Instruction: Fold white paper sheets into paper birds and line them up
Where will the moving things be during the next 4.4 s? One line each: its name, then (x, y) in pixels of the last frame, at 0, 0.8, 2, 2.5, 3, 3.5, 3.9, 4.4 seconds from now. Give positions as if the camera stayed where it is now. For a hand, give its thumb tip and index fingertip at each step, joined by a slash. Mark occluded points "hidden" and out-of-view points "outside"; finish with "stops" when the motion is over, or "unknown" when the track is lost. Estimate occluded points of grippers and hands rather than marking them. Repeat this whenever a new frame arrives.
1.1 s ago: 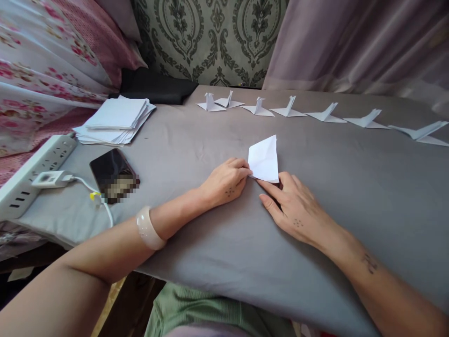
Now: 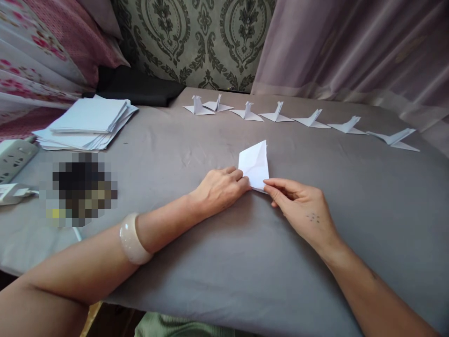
left hand: (248, 187)/(240, 186) (255, 187)/(250, 181) (252, 185)/(251, 183) (252, 186)/(250, 183) (252, 185)/(249, 184) (252, 186)/(249, 184) (238, 186)/(242, 177) (259, 187)/(247, 181)

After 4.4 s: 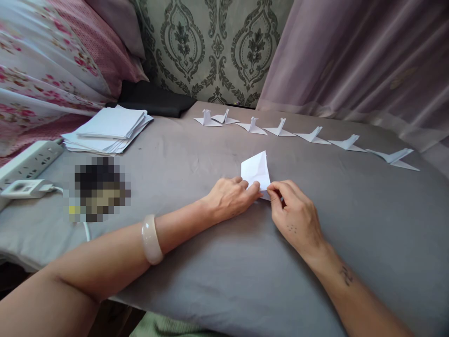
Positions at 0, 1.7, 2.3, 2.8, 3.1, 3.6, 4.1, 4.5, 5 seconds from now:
partly folded white paper bird: (256, 174) (257, 177) (256, 174) (266, 168) (266, 173) (268, 179) (266, 178) (264, 177) (262, 175)
left hand: (262, 195)/(250, 190) (230, 192)/(238, 197) (263, 198)/(255, 192) (263, 187)/(260, 187) (265, 191)/(264, 192) (237, 191)/(252, 187) (236, 191)/(244, 194) (234, 192)/(238, 196) (237, 189)/(235, 192)
right hand: (274, 192)/(268, 193) (283, 210)/(269, 206) (277, 195)/(270, 199) (273, 193)/(269, 174) (272, 194)/(263, 175) (283, 200)/(271, 196) (272, 203)/(270, 201) (261, 196)/(261, 205) (258, 188)/(259, 197)

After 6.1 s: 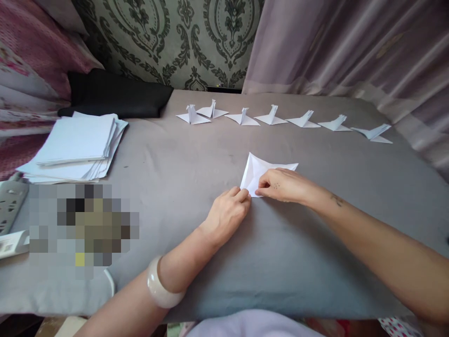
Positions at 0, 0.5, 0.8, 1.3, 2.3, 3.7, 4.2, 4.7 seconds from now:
left hand: (245, 204)/(244, 206) (255, 211)/(251, 208) (259, 211)/(255, 203) (262, 209)/(262, 196) (259, 206)/(258, 202) (263, 211)/(262, 196) (261, 213)/(251, 206) (254, 213)/(247, 203)
right hand: (260, 191)/(269, 197) (261, 192)/(271, 195) (272, 166)/(273, 176) (275, 200)/(275, 192) (266, 193)/(275, 201) (275, 203)/(264, 194) (265, 200)/(260, 197) (258, 199)/(260, 199)

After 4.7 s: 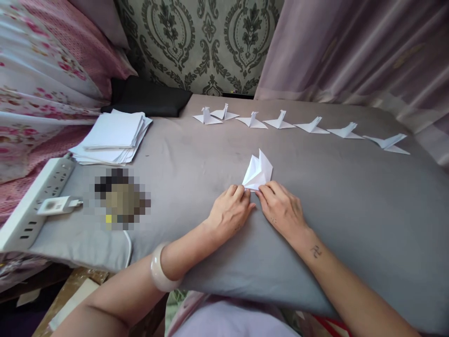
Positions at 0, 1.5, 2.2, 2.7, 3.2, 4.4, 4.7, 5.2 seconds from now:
left hand: (254, 206)/(248, 196) (240, 188)/(242, 189) (236, 191)/(243, 190) (247, 189)/(247, 189) (251, 191)/(251, 188) (239, 186)/(240, 187) (243, 184)/(244, 186) (245, 180)/(246, 184)
right hand: (258, 193)/(260, 194) (259, 191)/(260, 189) (262, 193)/(259, 196) (259, 191)/(259, 194) (259, 191)/(260, 197) (265, 202)/(257, 189) (266, 200)/(259, 188) (262, 204)/(258, 187)

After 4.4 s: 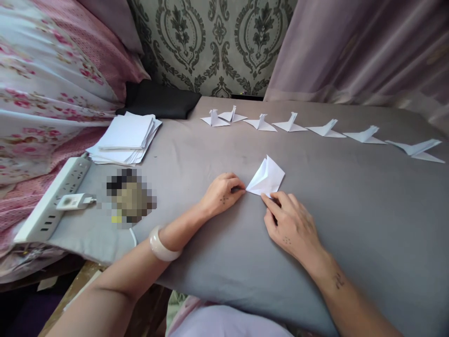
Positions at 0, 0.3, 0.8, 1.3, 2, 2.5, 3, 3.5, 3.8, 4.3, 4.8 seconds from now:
partly folded white paper bird: (267, 178) (267, 177) (271, 177) (271, 175) (270, 176) (267, 176) (267, 175) (269, 176) (270, 177) (275, 179) (288, 188)
left hand: (243, 191)/(245, 191) (248, 190)/(250, 191) (250, 185)/(251, 189) (247, 187)/(256, 182) (247, 185)/(256, 174) (242, 183)/(251, 173) (250, 186)/(250, 186) (248, 184)/(248, 186) (248, 185)/(248, 187) (254, 190)/(253, 192) (266, 206)/(291, 205)
right hand: (271, 209)/(262, 195) (272, 208)/(265, 194) (268, 212)/(264, 193) (267, 211)/(262, 192) (258, 207)/(256, 189) (255, 205)/(253, 188) (258, 205)/(252, 189) (255, 206)/(251, 187) (259, 211)/(257, 192) (292, 206)/(286, 192) (298, 196)/(291, 205)

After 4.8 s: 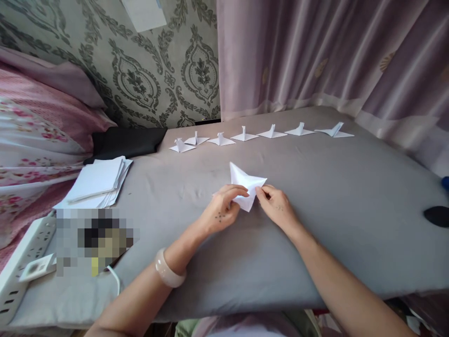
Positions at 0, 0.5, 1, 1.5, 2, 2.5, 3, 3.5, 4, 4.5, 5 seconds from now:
partly folded white paper bird: (246, 185) (229, 188) (226, 188) (227, 186) (226, 184) stops
left hand: (232, 206)/(250, 198) (232, 202)/(236, 199) (238, 201)/(237, 201) (242, 207)/(242, 210) (239, 197)/(242, 204) (242, 194)/(243, 200) (240, 195)/(243, 201) (240, 196)/(243, 202) (241, 195)/(243, 202) (242, 195)/(243, 202) (238, 199)/(239, 196)
right hand: (257, 190)/(256, 199) (259, 186)/(259, 180) (260, 208)/(249, 202) (262, 207)/(252, 205) (263, 204)/(255, 204) (257, 202)/(256, 200) (257, 198)/(256, 201) (263, 199)/(260, 199) (262, 206)/(250, 201) (259, 209)/(248, 203) (255, 210)/(246, 202)

